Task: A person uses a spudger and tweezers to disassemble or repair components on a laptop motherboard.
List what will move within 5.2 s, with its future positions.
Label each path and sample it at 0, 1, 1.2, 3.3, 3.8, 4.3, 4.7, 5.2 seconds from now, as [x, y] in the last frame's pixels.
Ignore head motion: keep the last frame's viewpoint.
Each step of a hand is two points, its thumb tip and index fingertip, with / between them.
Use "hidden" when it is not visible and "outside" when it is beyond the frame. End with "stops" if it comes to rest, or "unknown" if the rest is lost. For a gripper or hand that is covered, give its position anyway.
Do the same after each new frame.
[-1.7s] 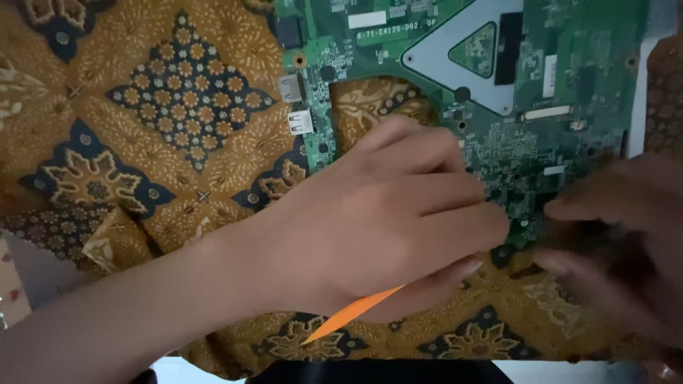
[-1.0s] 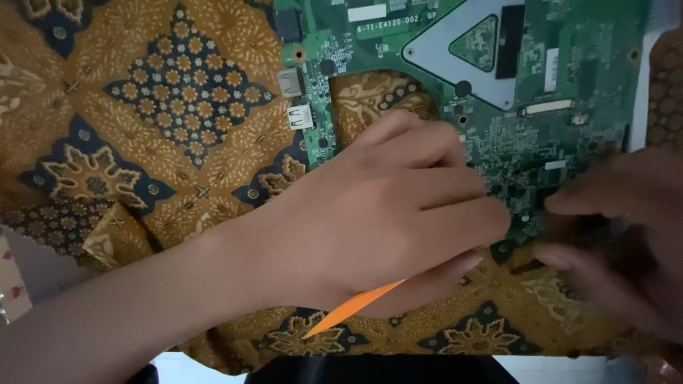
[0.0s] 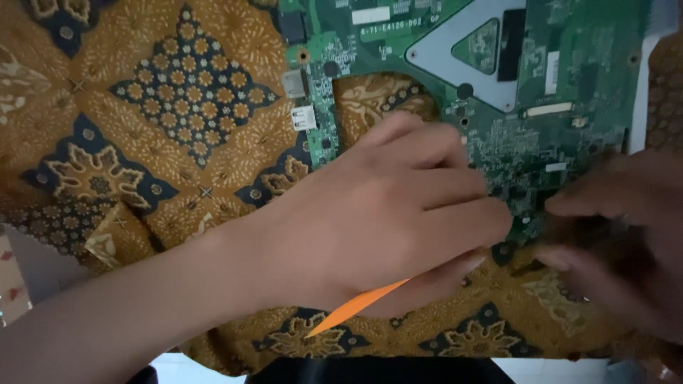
orange plastic spudger: [397, 285] [397, 284] [397, 284] [323, 139] [336, 129] [335, 123] [330, 115] [340, 110]
left hand: [486, 237]/[487, 242] [485, 233]/[481, 244] [486, 234]/[483, 245] [395, 74]/[398, 96] [412, 58]/[384, 88] [404, 55]/[382, 84] [388, 32]/[367, 74] [405, 47]/[383, 78]
right hand: [542, 261]/[547, 193] [550, 260]/[552, 187] [555, 263]/[553, 186] unknown

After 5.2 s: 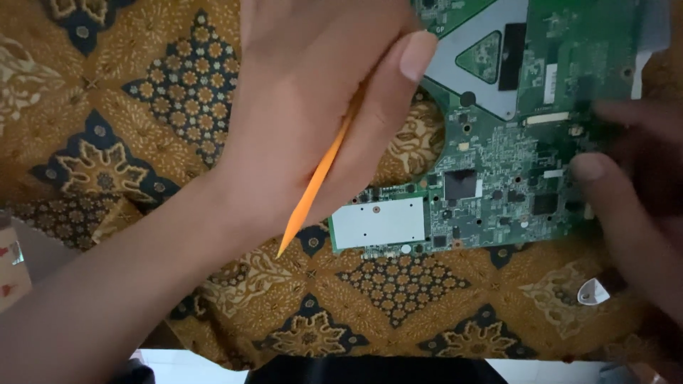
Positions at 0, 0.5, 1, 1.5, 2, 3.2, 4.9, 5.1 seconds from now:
orange plastic spudger: [350, 115] [347, 119] [349, 117] [349, 117] [333, 110] [324, 106] [339, 106] [340, 106]
left hand: [414, 59]/[390, 86] [416, 66]/[384, 92] [413, 64]/[384, 95] [410, 63]/[378, 93] [382, 43]/[368, 91] [368, 15]/[383, 66] [393, 24]/[375, 83] [391, 27]/[396, 69]
right hand: [574, 158]/[592, 105] [576, 158]/[594, 102] [573, 159]/[591, 104] [577, 161]/[590, 105] [577, 161]/[594, 109] [566, 161]/[597, 96] [554, 169]/[591, 90] [555, 164]/[587, 87]

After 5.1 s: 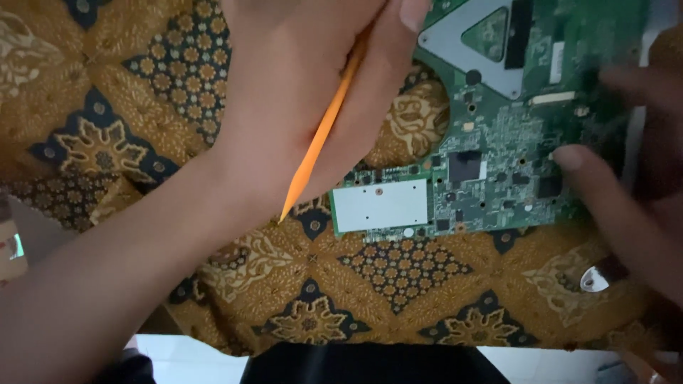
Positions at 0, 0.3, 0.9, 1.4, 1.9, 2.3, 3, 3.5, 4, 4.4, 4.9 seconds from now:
left hand: outside/[408, 36] outside/[405, 32] outside/[397, 49] outside/[380, 52] outside/[374, 52] outside/[405, 40] outside/[370, 59] outside/[368, 59] [409, 1]/[374, 61] stops
right hand: [562, 148]/[596, 70] [560, 145]/[598, 64] [569, 143]/[611, 57] [579, 142]/[613, 64] [585, 140]/[617, 68] [587, 142]/[619, 64] [577, 136]/[614, 61] [581, 139]/[613, 62] [583, 139]/[619, 67] stops

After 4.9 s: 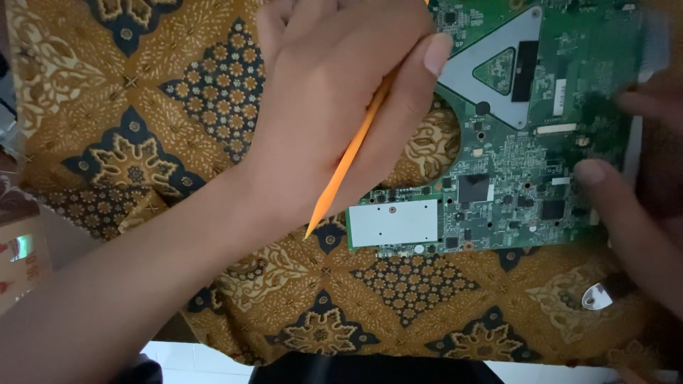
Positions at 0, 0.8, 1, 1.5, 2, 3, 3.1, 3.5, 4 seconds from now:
orange plastic spudger: [374, 109] [370, 109] [369, 110] [369, 108] [364, 112] [373, 108] [368, 111] [368, 107] [335, 155]
left hand: [432, 52]/[397, 92] [436, 49]/[397, 92] [436, 49]/[392, 93] [432, 50]/[395, 90] [428, 54]/[392, 96] [436, 52]/[398, 91] [434, 50]/[396, 91] [430, 54]/[403, 89] [387, 47]/[400, 117]
right hand: [580, 164]/[612, 99] [580, 163]/[611, 97] [579, 163]/[612, 97] [576, 162]/[609, 95] [577, 164]/[610, 99] [581, 162]/[619, 93] [580, 160]/[617, 96] [621, 143]/[619, 86] [649, 121]/[642, 82]

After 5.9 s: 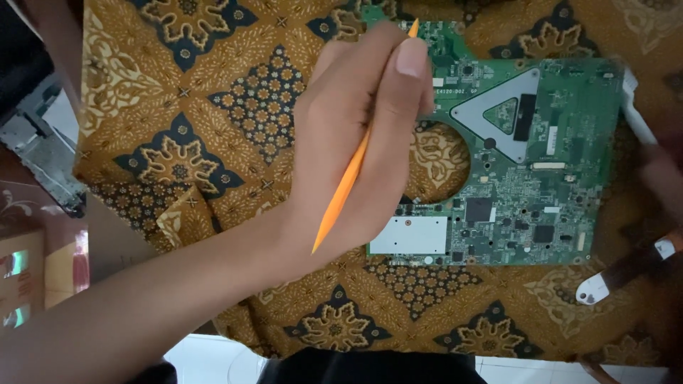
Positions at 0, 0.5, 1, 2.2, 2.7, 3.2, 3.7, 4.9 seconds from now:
orange plastic spudger: [366, 139] [391, 141] [384, 135] [326, 200] [289, 68] [294, 58] [293, 56] [328, 59]
green laptop motherboard: [497, 156] [497, 156] [497, 156] hidden hidden [539, 112] [488, 206] [474, 208]
metal tweezers: hidden hidden hidden hidden hidden hidden [408, 337] outside
left hand: [416, 71]/[431, 112] [440, 80]/[415, 118] [434, 75]/[409, 117] [387, 138]/[423, 168] outside/[355, 41] outside/[346, 35] outside outside/[374, 39]

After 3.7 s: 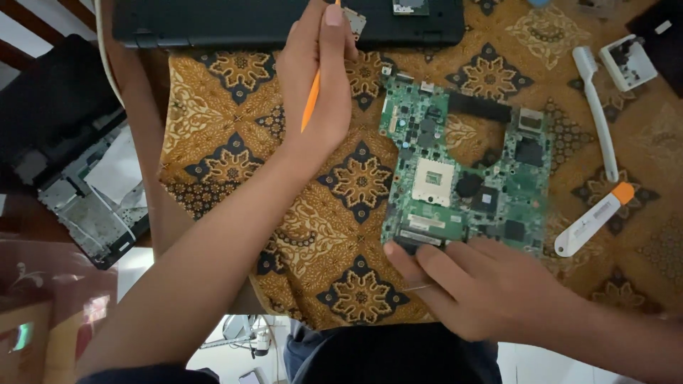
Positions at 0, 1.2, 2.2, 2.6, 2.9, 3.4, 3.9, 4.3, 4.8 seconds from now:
orange plastic spudger: [320, 68] [342, 64] [346, 64] [346, 67] [359, 77] [354, 82] [369, 91] [372, 108] [375, 113]
green laptop motherboard: [465, 176] [457, 189] stops
metal tweezers: [422, 287] [624, 119] [573, 127] [606, 158] hidden hidden hidden hidden hidden
left hand: [334, 20]/[360, 30] [364, 10]/[367, 57] [363, 35]/[350, 65] [363, 40]/[351, 64] [377, 64]/[369, 78] [369, 87]/[349, 58] [377, 73]/[398, 81] [392, 76]/[407, 81] [401, 79]/[410, 89]
right hand: [422, 275]/[389, 249] [657, 83]/[635, 47] [559, 134]/[551, 110] [623, 107]/[607, 151] unknown

